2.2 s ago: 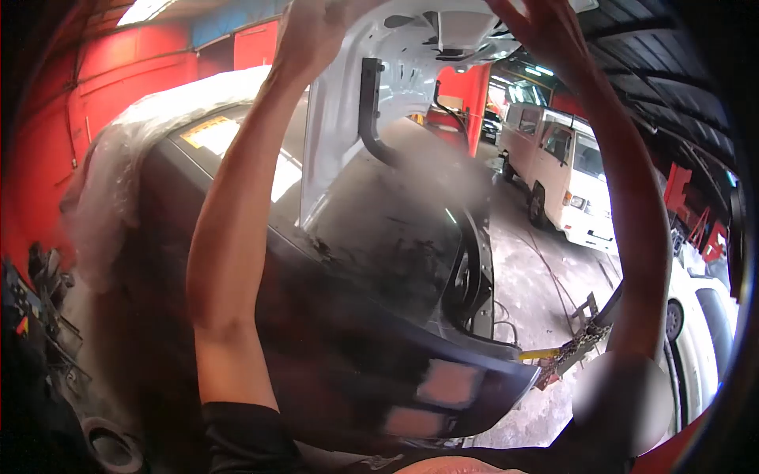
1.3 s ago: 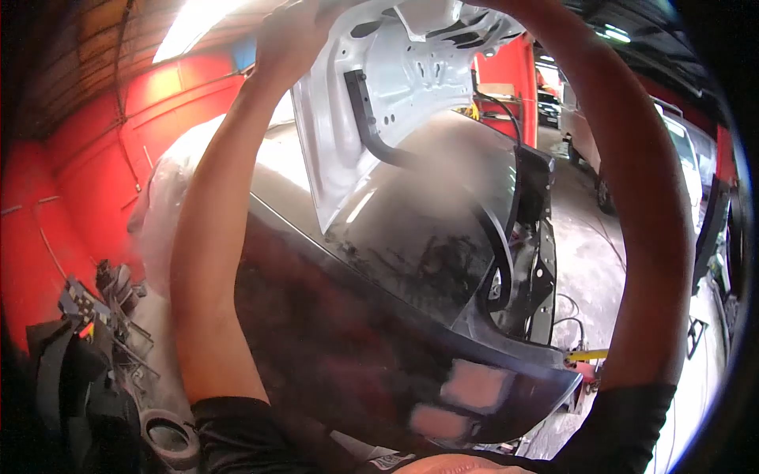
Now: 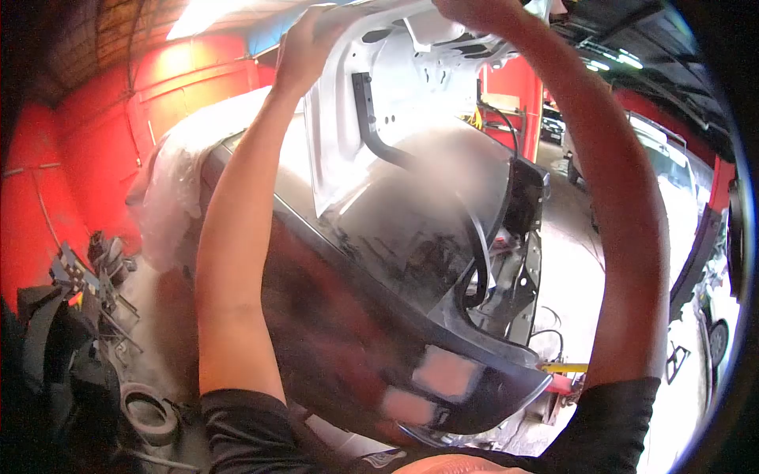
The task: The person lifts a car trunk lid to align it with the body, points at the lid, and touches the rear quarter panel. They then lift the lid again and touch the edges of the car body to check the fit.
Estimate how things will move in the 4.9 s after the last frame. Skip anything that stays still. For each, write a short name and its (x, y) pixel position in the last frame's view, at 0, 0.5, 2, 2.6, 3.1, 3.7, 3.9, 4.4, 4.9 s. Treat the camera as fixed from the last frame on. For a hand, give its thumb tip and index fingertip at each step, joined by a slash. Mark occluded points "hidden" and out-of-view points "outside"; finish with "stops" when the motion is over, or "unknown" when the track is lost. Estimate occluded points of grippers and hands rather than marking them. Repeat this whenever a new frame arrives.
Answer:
light gray car trunk lid: (406, 69) (400, 64) (413, 74) (478, 61) stops
left hand: (349, 22)/(335, 7) (332, 48)/(305, 28) (328, 81)/(318, 91) (393, 236)/(365, 193) (481, 320)/(472, 291) (477, 319)/(467, 311) (476, 318)/(465, 314) (481, 318)/(472, 311) (474, 300)/(460, 292)
right hand: outside (401, 74)/(370, 28) (499, 350)/(492, 306) (535, 465)/(533, 463) outside outside outside outside outside

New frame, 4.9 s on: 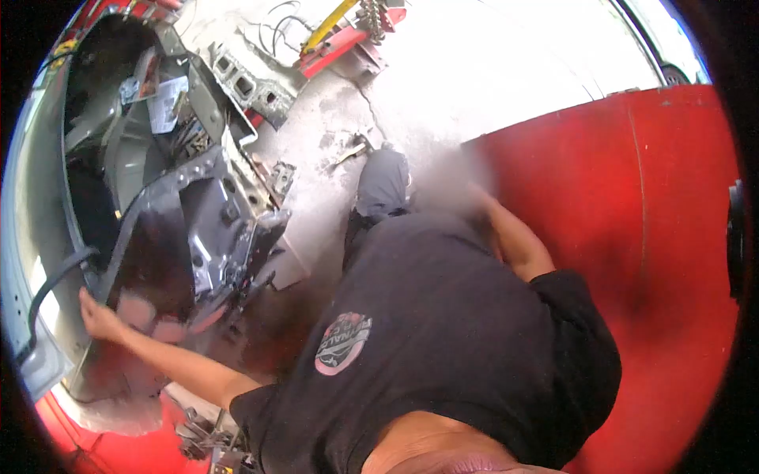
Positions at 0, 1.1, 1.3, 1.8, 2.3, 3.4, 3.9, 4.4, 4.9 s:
left hand: (81, 298)/(83, 291) outside outside outside outside outside outside unknown
right hand: (455, 200)/(462, 197) (524, 42)/(525, 46) (533, 6)/(534, 9) outside outside outside outside (148, 8)/(150, 5) (135, 30)/(137, 28)

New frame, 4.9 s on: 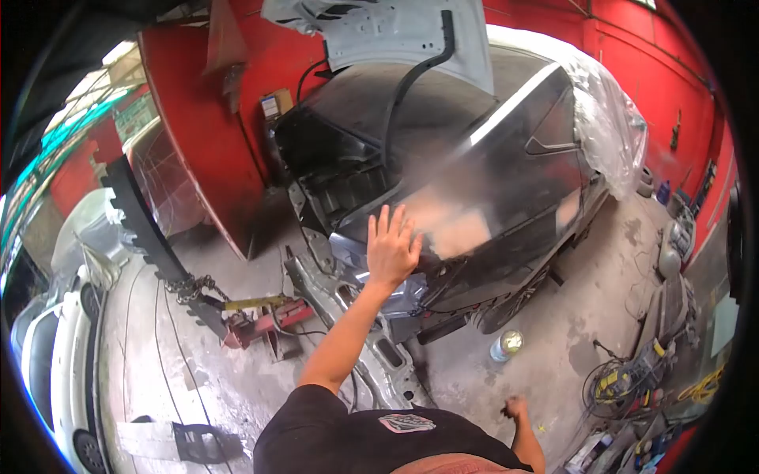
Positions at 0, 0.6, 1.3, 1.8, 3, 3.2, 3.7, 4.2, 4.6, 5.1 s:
light gray car trunk lid: (385, 24) (385, 24) (385, 24) (385, 11) (393, 9) (391, 26) stops
left hand: (419, 235)/(410, 219) (424, 224)/(417, 204) (406, 193)/(395, 192) (403, 191)/(392, 192) (395, 193)/(386, 194) (395, 191)/(386, 194) (421, 241)/(413, 229) outside outside (258, 447)/(260, 443)
right hand: (505, 400)/(502, 405) (515, 245)/(510, 238) (489, 46)/(487, 22) (469, 7)/outside (475, 8)/outside (469, 34)/(464, 19) (399, 202)/(396, 194) (362, 223)/(371, 208) (363, 221)/(370, 211) (328, 222)/(328, 212)

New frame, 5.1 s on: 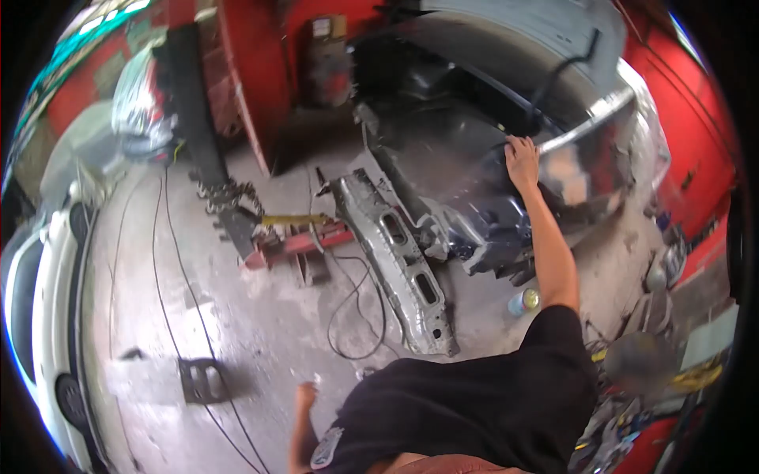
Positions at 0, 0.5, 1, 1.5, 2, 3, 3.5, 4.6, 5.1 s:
left hand: (314, 386)/(315, 380) (239, 395)/(243, 395) (179, 357)/(183, 358) (152, 276)/(156, 279) (161, 214)/(161, 217) (240, 144)/(242, 146) (282, 120)/(281, 124) (292, 119)/(290, 122) (296, 117)/(294, 121)
right hand: (505, 147)/(505, 138) (276, 310)/(274, 303) (234, 298)/(238, 299) (184, 226)/(187, 227) (194, 197)/(197, 201) (266, 139)/(268, 142) (307, 84)/(314, 84) (346, 39)/(355, 36) (344, 37)/(352, 36)

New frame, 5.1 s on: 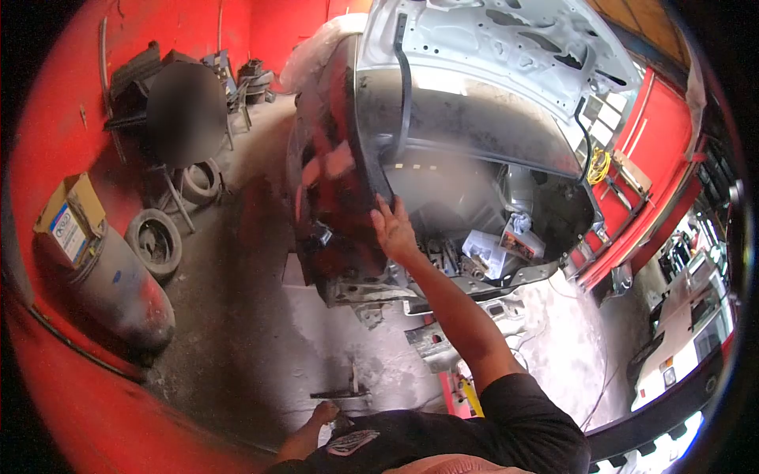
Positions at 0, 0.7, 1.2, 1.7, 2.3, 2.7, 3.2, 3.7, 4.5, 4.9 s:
left hand: (339, 408)/(337, 412) (324, 416)/(323, 415) (329, 406)/(329, 410) (330, 411)/(328, 417) (328, 411)/(327, 418) (329, 411)/(328, 416) (331, 416)/(329, 417) (331, 413)/(331, 416) (330, 414)/(327, 419) (328, 420)/(326, 422)

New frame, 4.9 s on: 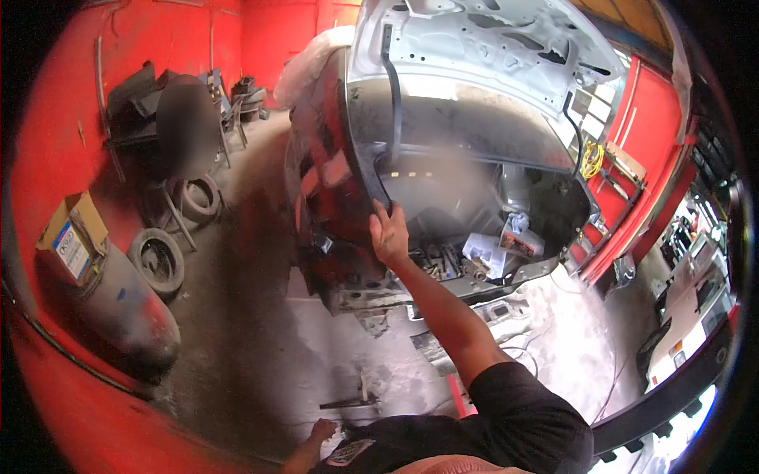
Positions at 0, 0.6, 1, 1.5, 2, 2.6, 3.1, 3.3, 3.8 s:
left hand: (338, 427)/(337, 430) (338, 440)/(336, 442) (378, 468)/(374, 468) outside outside outside outside outside outside
right hand: (374, 218)/(378, 201) (394, 263)/(407, 236) (433, 424)/(434, 416) (451, 458)/(448, 448) outside outside outside outside outside

